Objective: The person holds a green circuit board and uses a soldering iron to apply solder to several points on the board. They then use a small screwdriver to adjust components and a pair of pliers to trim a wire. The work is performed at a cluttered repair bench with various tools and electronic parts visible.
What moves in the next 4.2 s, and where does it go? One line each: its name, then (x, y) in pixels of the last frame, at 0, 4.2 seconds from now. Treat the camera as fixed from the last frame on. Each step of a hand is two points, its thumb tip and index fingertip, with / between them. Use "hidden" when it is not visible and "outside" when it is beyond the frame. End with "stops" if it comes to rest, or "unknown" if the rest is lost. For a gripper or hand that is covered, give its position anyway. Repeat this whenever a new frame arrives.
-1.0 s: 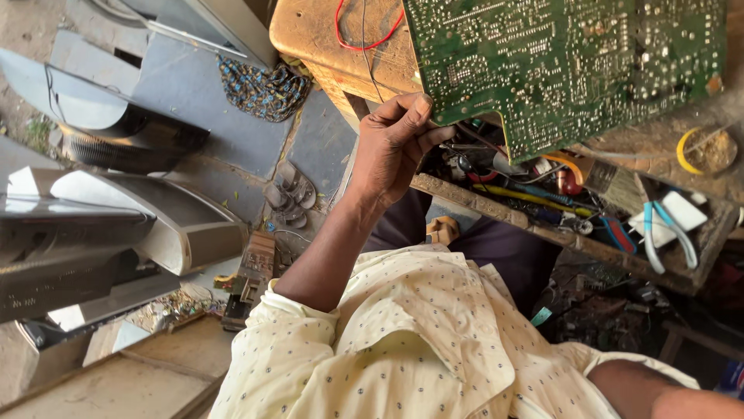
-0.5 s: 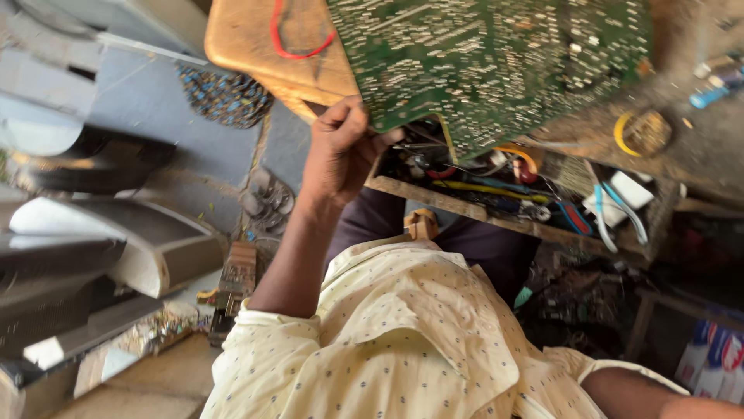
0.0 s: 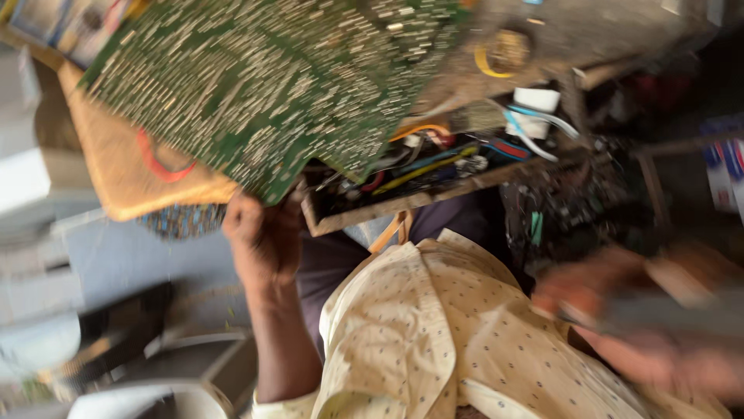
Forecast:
green circuit board: (279, 76) (289, 61)
left hand: (248, 202)/(262, 181) (277, 171)/(280, 153)
right hand: (625, 269)/(581, 305) (679, 69)/(670, 68)

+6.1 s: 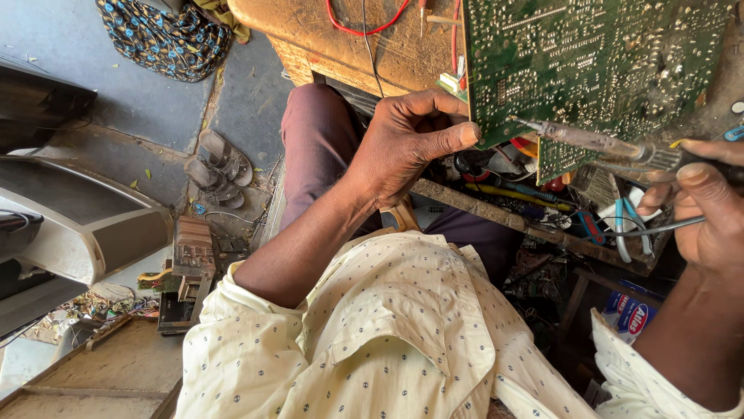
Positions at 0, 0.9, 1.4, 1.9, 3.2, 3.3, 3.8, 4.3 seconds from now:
soldering iron: (645, 154) (651, 153) (667, 120) (649, 141) (696, 76) (692, 72) (691, 63) (691, 87)
right hand: (696, 174)/(691, 163) (711, 176)/(705, 165) (730, 135)/(720, 119) (702, 153)/(693, 141) (626, 94)/(588, 95) (625, 90)/(581, 93) (613, 92)/(579, 97) (694, 72)/(665, 84)

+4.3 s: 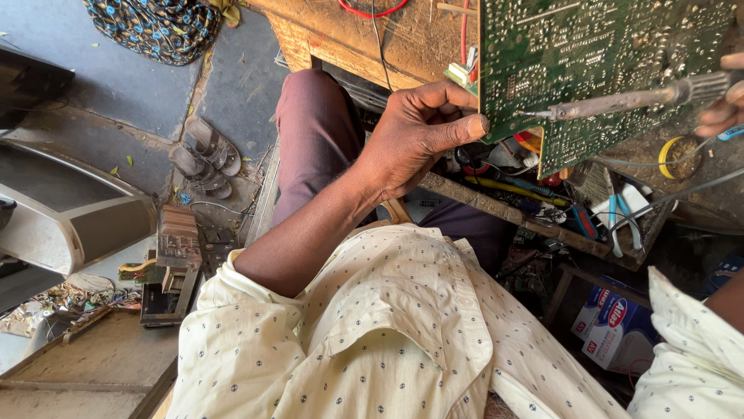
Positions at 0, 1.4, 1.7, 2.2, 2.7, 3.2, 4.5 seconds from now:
green circuit board: (598, 52) (595, 59) (595, 60) (594, 61) (596, 60) (590, 62) (588, 65)
soldering iron: (678, 92) (615, 166) (601, 174) (603, 171) (615, 168) (629, 144) (627, 139)
right hand: (682, 78)/(653, 88) (648, 183)/(652, 175) (628, 188)/(628, 182) (629, 185)/(632, 179) (646, 185)/(651, 176) (676, 155)/(669, 145) (674, 148)/(667, 136)

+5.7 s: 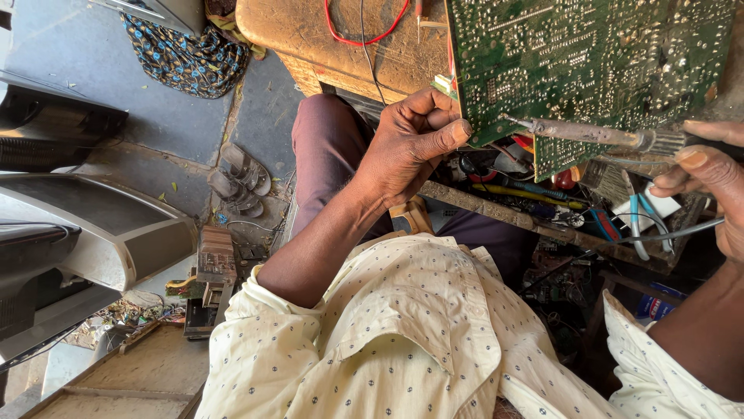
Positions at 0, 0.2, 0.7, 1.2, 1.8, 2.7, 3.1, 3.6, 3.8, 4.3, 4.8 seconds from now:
green circuit board: (579, 58) (580, 60) (578, 61) (575, 60) (577, 58) (577, 58) (576, 59) (576, 62) (561, 71) (567, 60) (572, 52)
soldering iron: (643, 141) (640, 146) (671, 157) (659, 174) (634, 164) (619, 168) (595, 197) (587, 200) (566, 209) (584, 199) (595, 197)
left hand: (464, 131)/(461, 120) (465, 131)/(461, 121) (459, 132)/(462, 120) (451, 134)/(458, 113) (458, 151)/(463, 124) (461, 149)/(466, 131) (461, 149)/(467, 136) (455, 153)/(456, 132) (443, 161)/(443, 143) (450, 153)/(453, 132) (462, 151)/(467, 134)
right hand: (694, 153)/(694, 139) (692, 159)/(696, 146) (721, 197)/(709, 183) (712, 209)/(705, 196) (698, 189)/(688, 186) (678, 187)/(669, 190) (634, 221)/(627, 211) (625, 225)/(614, 213) (614, 237)/(609, 218) (624, 225)/(613, 216) (637, 224)/(623, 219)

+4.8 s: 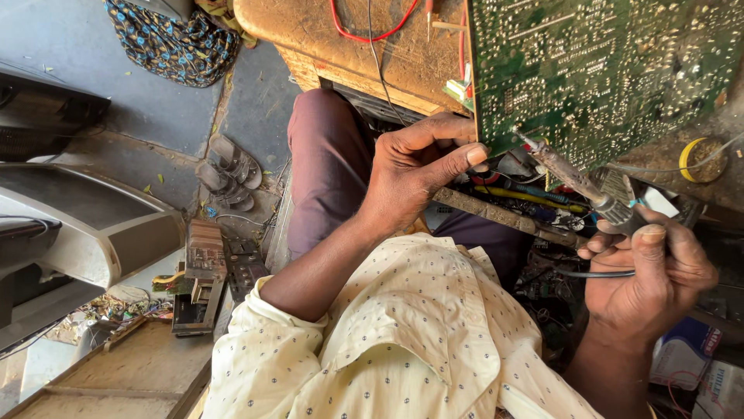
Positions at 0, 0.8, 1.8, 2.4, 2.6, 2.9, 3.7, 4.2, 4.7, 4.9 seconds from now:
soldering iron: (604, 204) (650, 164) (667, 127) (663, 148) (665, 142) (676, 120) (659, 137) (669, 119) (661, 134) (654, 145)
right hand: (646, 232)/(632, 227) (711, 188)/(704, 179) (719, 140)/(706, 127) (721, 164)/(713, 141) (724, 158)/(707, 145) (710, 119)/(690, 133) (715, 151)/(705, 126) (705, 126)/(698, 125) (712, 145)/(701, 126) (699, 157)/(692, 130)

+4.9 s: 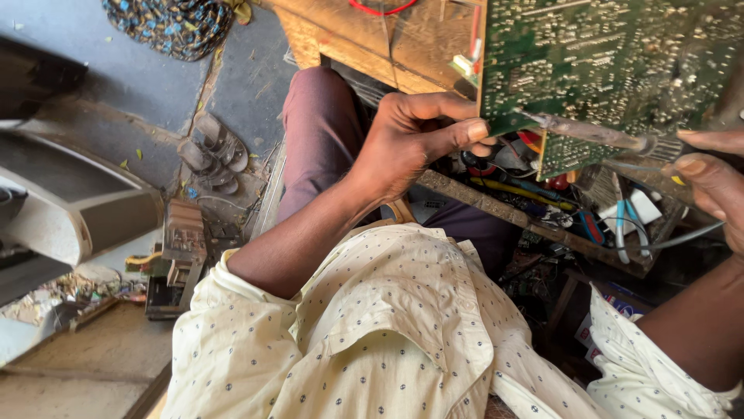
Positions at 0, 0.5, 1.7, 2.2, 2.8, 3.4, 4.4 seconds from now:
green circuit board: (602, 54) (557, 56) (519, 101) (516, 79) (527, 35) (530, 36) (588, 75)
soldering iron: (646, 145) (586, 182) hidden hidden outside outside hidden
small light-blue screwdriver: (527, 186) (527, 186) (527, 186) (614, 208) outside (729, 215) (707, 237)
left hand: (475, 130)/(488, 116) (442, 139)/(451, 128) (433, 132)/(444, 131) (432, 130)/(445, 127) (429, 131)/(440, 126) (430, 132)/(441, 126) (453, 131)/(454, 119)
right hand: (689, 159)/(683, 133) (630, 203)/(639, 187) (709, 219)/(704, 225) (521, 207)/(517, 184) (694, 213)/(733, 216) (685, 190)/(718, 201) (688, 236)/(718, 250)

